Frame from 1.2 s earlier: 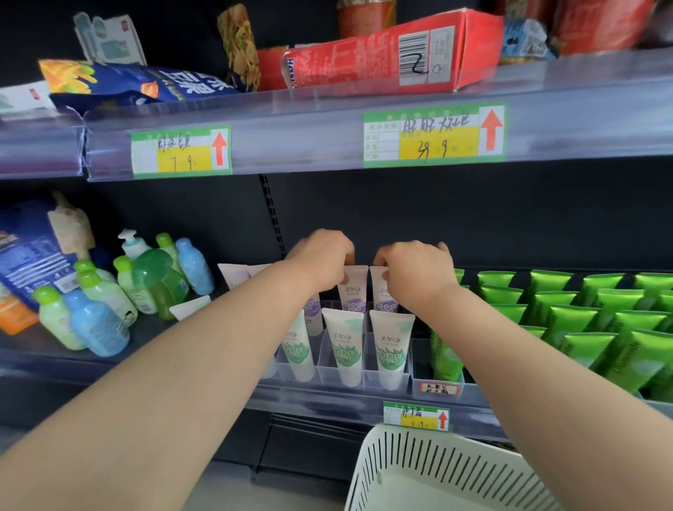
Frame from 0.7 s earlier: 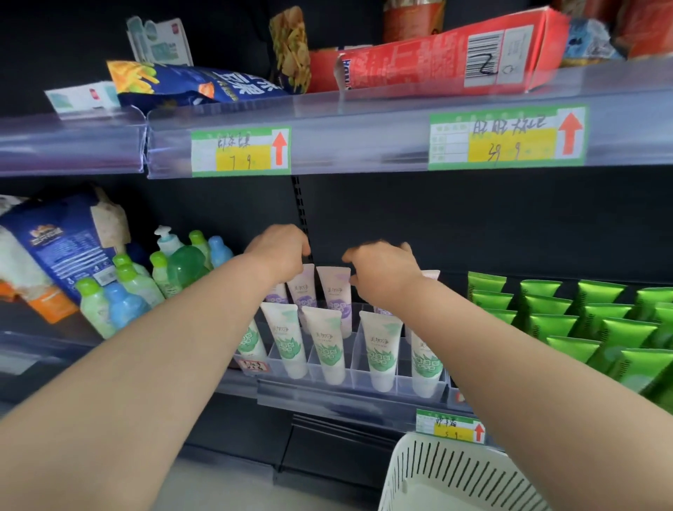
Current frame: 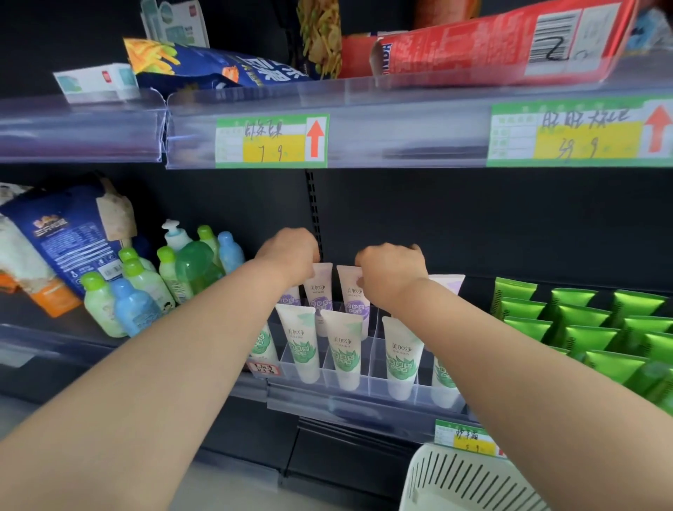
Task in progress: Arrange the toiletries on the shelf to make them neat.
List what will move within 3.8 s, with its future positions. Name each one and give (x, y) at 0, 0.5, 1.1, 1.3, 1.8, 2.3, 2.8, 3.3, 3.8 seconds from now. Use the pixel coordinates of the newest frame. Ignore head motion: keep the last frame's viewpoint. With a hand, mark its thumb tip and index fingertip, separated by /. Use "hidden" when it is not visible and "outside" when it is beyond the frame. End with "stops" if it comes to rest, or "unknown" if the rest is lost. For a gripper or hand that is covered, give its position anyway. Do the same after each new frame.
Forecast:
left hand: (304, 268)/(311, 262) (266, 265)/(278, 263) (279, 254)/(289, 248) (306, 265)/(312, 257) (423, 312)/(426, 293) (531, 487)/(524, 437) (490, 456)/(532, 407) (483, 438)/(515, 409) (484, 466)/(525, 426)
right hand: (372, 275)/(363, 269) (334, 269)/(334, 256) (340, 270)/(338, 256) (361, 281)/(352, 263) (438, 339)/(424, 312) (638, 496)/(610, 460) (619, 496)/(620, 421) (590, 492)/(614, 425) (600, 505)/(625, 443)

